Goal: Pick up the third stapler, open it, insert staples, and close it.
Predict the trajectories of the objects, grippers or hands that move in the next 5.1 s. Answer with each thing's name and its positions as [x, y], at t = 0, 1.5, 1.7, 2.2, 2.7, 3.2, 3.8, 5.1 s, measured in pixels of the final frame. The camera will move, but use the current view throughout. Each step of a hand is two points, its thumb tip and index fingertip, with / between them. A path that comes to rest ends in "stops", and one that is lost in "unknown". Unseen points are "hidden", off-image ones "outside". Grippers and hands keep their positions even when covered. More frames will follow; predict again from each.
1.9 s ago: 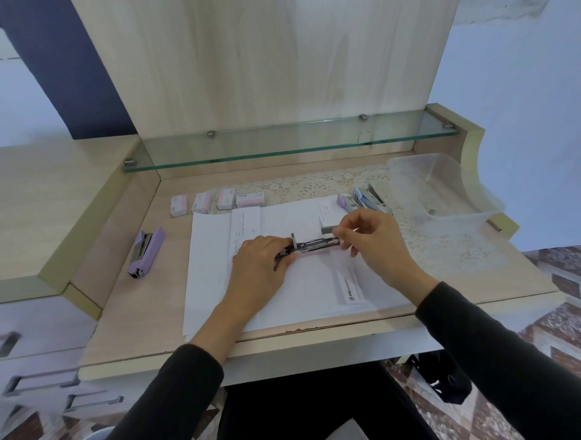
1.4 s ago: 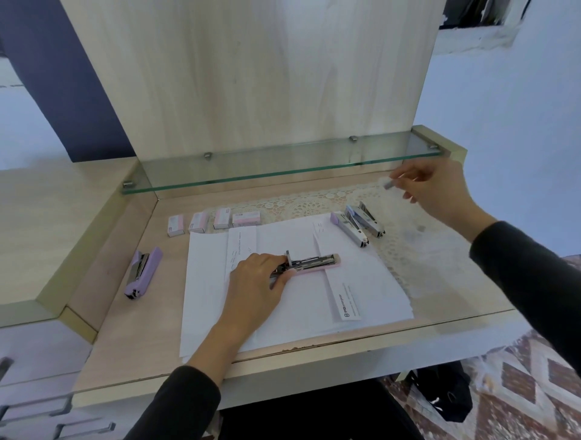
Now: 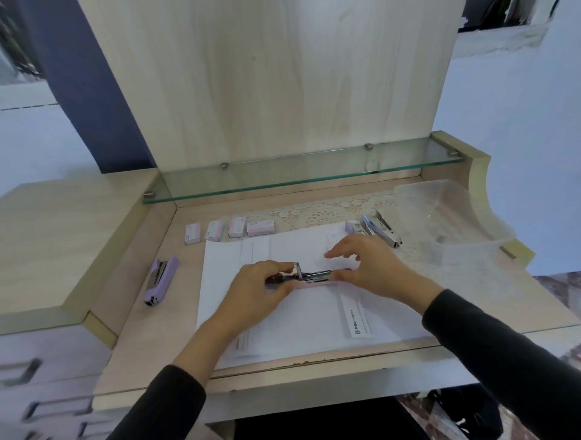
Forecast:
pink and white staple box: [261, 228] [272, 232] [271, 237] [267, 242] stops
left hand: [296, 278]/[296, 262] [264, 236]/[264, 220] [269, 241]/[265, 226] [268, 248]/[263, 229] [272, 247]/[272, 230] [271, 246]/[272, 230] [270, 248]/[271, 231] [263, 256]/[263, 238]
right hand: [328, 272]/[322, 254] [281, 238]/[279, 223] [283, 238]/[281, 229] [287, 237]/[285, 233] [286, 235]/[287, 239] [288, 241]/[285, 242] [287, 238]/[283, 239] [282, 243]/[290, 241]

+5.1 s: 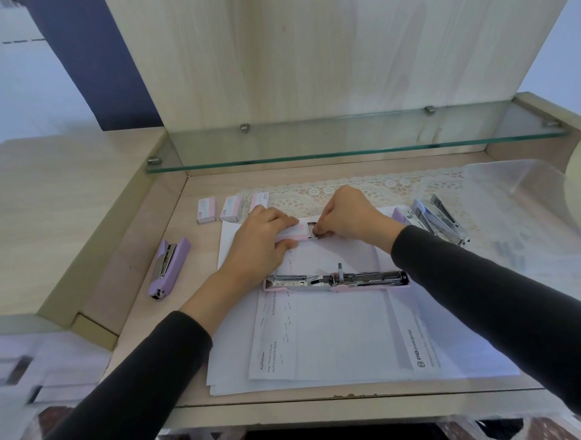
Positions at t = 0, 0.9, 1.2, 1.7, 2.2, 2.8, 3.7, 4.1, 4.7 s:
right hand: [313, 229]/[322, 226] [310, 226]/[304, 221] [310, 230]/[306, 224] [310, 225]/[304, 223] [315, 230]/[312, 225] [326, 221]/[321, 217] [315, 232]/[316, 232] [307, 221]/[326, 233] [319, 212]/[323, 224]

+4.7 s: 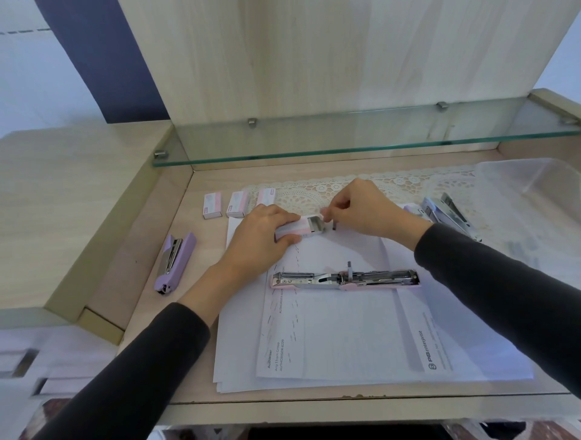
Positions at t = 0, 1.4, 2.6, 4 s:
pink and white staple box: [295, 228] [298, 228] [305, 206] [305, 206]
strip of staples: [317, 223] [320, 230] [382, 239] [365, 279]
left hand: [298, 233]/[296, 213] [303, 232]/[301, 211] [346, 260]/[340, 251] [345, 289]/[336, 281]
right hand: [327, 209]/[330, 221] [317, 222]/[323, 223] [387, 248]/[376, 236] [370, 278]/[360, 271]

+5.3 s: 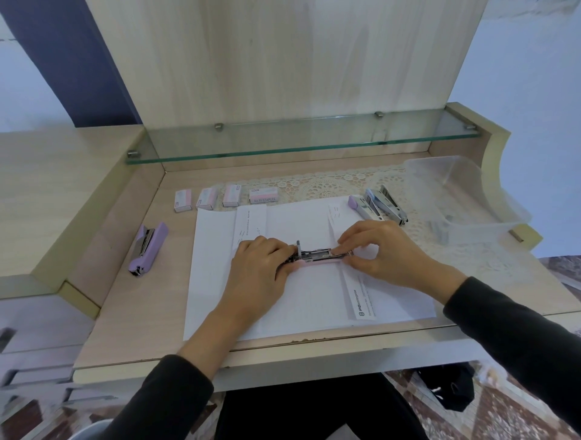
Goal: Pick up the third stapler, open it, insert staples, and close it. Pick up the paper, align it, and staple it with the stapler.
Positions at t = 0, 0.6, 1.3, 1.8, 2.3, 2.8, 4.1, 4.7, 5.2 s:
pink stapler: [302, 256] [294, 256] [294, 256] [285, 253] [269, 241] [274, 250] [389, 228] [369, 217] [356, 219]
folded printed paper sheet: [301, 272] [301, 272] [301, 272] [301, 272] [301, 272] [301, 272] [287, 276] [290, 280] [294, 271]
left hand: [296, 258]/[292, 255] [281, 256]/[309, 242] [268, 256]/[269, 226] [258, 245]/[253, 216] [288, 257]/[263, 212] [280, 259]/[276, 230] [347, 234]/[335, 192] [341, 234]/[329, 196] [360, 222]/[347, 177]
right hand: [342, 259]/[330, 253] [336, 259]/[331, 251] [328, 260]/[326, 242] [315, 240]/[312, 221] [275, 257]/[278, 232] [273, 266]/[269, 249] [375, 206]/[367, 210] [356, 211]/[357, 202] [341, 213]/[350, 214]

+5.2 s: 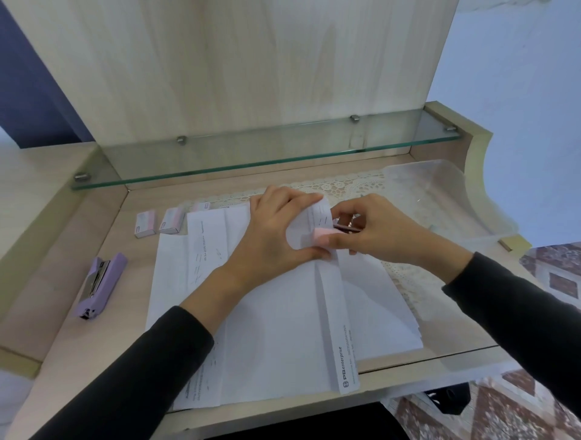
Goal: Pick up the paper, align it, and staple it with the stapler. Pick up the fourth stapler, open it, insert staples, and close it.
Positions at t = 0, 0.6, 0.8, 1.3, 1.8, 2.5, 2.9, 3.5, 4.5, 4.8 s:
pink stapler: [334, 235] [337, 248] [337, 249] [340, 250] [338, 252] [345, 257] [382, 254] [344, 270] [342, 330] [342, 330]
purple stapler: [101, 286] [101, 286] [101, 286] [101, 286] [101, 286] [101, 286] [101, 286] [101, 286] [108, 276] [108, 275]
folded printed paper sheet: [268, 299] [267, 301] [266, 301] [264, 300] [261, 301] [257, 298] [276, 296] [253, 345] outside outside
left hand: [334, 244]/[318, 194] [334, 243]/[321, 199] [332, 244]/[320, 200] [329, 242]/[317, 197] [327, 242]/[315, 197] [322, 246]/[310, 198] [319, 239]/[307, 202] [311, 274]/[284, 235] [115, 281]/[111, 283] [101, 285]/[102, 287]
right hand: [313, 236]/[324, 235] [315, 248]/[349, 243] [314, 247]/[345, 242] [315, 253]/[348, 246] [314, 252]/[341, 243] [315, 265]/[335, 249] [342, 253]/[366, 259] [329, 234]/[350, 241] [315, 273]/[309, 271] [315, 272]/[309, 269]

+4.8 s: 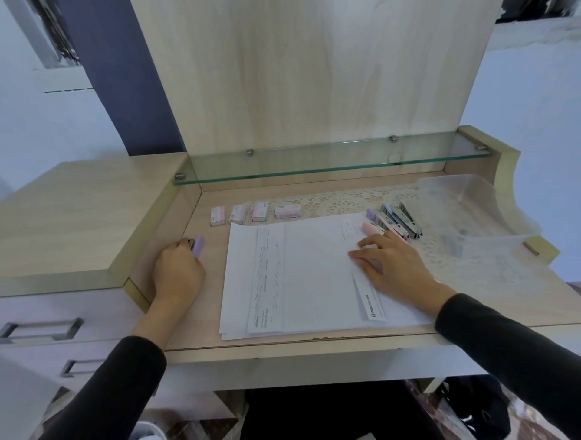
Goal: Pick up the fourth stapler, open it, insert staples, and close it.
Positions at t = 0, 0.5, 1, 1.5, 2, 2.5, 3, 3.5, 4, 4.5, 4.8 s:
purple stapler: [194, 249] [257, 241] [325, 253] [324, 258] [324, 259] [323, 269] [319, 271] [334, 270] stops
left hand: [190, 255]/[189, 258] [261, 255]/[256, 223] [329, 257]/[320, 230] [322, 253]/[319, 241] [322, 253]/[317, 244] [310, 252]/[309, 245] [293, 280]/[298, 264] [323, 267]/[354, 253] [321, 276]/[342, 258] [323, 278]/[336, 263] [328, 272]/[327, 262]
right hand: [356, 259]/[351, 257] [357, 255]/[350, 254] [334, 249]/[335, 243] [330, 250]/[326, 242] [330, 252]/[325, 243] [338, 258]/[339, 250] [357, 268]/[351, 257] [348, 267]/[347, 260] stops

